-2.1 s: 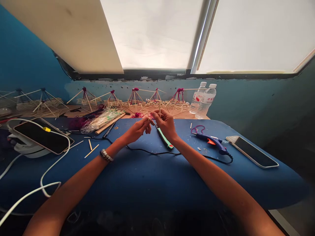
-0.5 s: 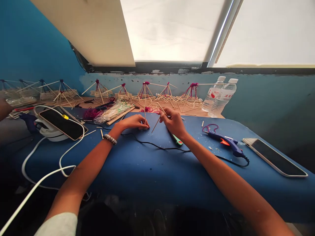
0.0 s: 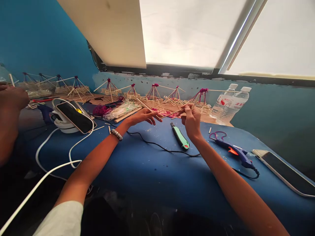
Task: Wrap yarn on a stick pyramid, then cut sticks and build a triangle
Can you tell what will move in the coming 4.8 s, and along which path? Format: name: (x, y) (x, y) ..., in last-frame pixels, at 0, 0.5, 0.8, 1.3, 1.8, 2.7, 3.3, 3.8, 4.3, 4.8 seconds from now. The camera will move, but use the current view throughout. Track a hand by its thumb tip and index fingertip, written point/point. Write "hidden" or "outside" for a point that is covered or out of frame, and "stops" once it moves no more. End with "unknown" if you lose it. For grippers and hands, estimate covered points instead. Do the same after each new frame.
thin wooden stick: (146, 106) (148, 108) (148, 109) (149, 110) (151, 113) (151, 118) (161, 119) (147, 118) (151, 120) (151, 129)
thin wooden stick: (172, 114) (171, 115) (170, 116) (168, 118) (166, 120) (162, 123) (166, 129) (156, 129) (158, 135) (158, 135)
thin wooden stick: (194, 104) (193, 105) (193, 105) (193, 105) (182, 109) (169, 113) (170, 110) (165, 115) (164, 119) (166, 119)
left hand: (160, 113)/(163, 119) (160, 115)/(162, 123) (161, 118)/(161, 124) (161, 120)/(160, 127) (159, 127)/(155, 130) (154, 127)/(152, 128) (159, 131)/(158, 131) (147, 133)/(140, 132) (150, 138)/(142, 135) (153, 132)/(142, 132)

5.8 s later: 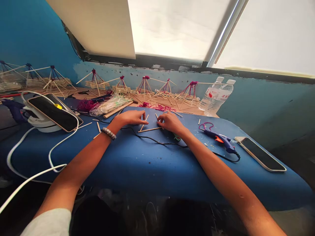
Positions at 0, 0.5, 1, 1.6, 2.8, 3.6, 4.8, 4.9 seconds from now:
left hand: (149, 125)/(143, 121) (147, 132)/(146, 126) (145, 124)/(145, 122) (142, 126)/(143, 123) (144, 133)/(146, 124) (144, 133)/(147, 124) (143, 125)/(144, 121) (142, 125)/(144, 122)
right hand: (158, 123)/(157, 121) (159, 128)/(155, 128) (160, 123)/(158, 124) (159, 127)/(156, 125) (160, 136)/(155, 130) stops

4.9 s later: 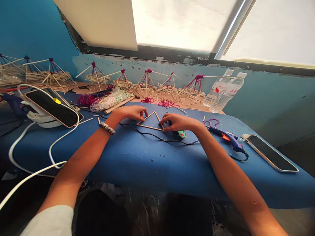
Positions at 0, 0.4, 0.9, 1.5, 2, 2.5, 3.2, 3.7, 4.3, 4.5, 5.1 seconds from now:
left hand: (144, 121)/(146, 118) (142, 122)/(146, 118) (144, 121)/(146, 118) (143, 117)/(145, 117) (142, 110)/(142, 111) (144, 113)/(142, 114) stops
right hand: (164, 131)/(158, 127) (163, 131)/(158, 127) (163, 132)/(158, 127) (167, 121)/(159, 122) (179, 107)/(171, 108) (185, 106)/(178, 105) (177, 113)/(172, 113) (177, 112)/(173, 103) (181, 115)/(175, 115) stops

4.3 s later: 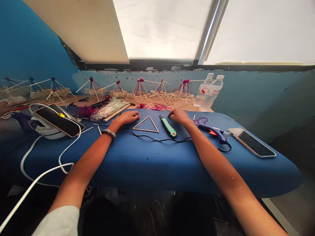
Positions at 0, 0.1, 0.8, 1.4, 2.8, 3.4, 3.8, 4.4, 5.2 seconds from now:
right hand: (172, 117)/(168, 117) (172, 117)/(168, 117) (173, 118)/(168, 117) (171, 111)/(171, 111) (171, 112)/(169, 111) stops

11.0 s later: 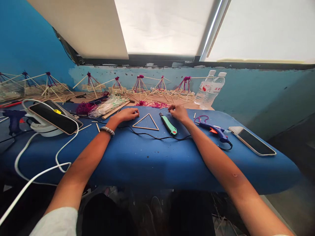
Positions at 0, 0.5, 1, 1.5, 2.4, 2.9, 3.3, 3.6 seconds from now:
right hand: (172, 111)/(167, 110) (172, 114)/(166, 114) (171, 115)/(165, 114) (170, 107)/(169, 106) (174, 114)/(170, 107) (170, 115)/(167, 110) (174, 108)/(173, 104) (172, 108)/(173, 107)

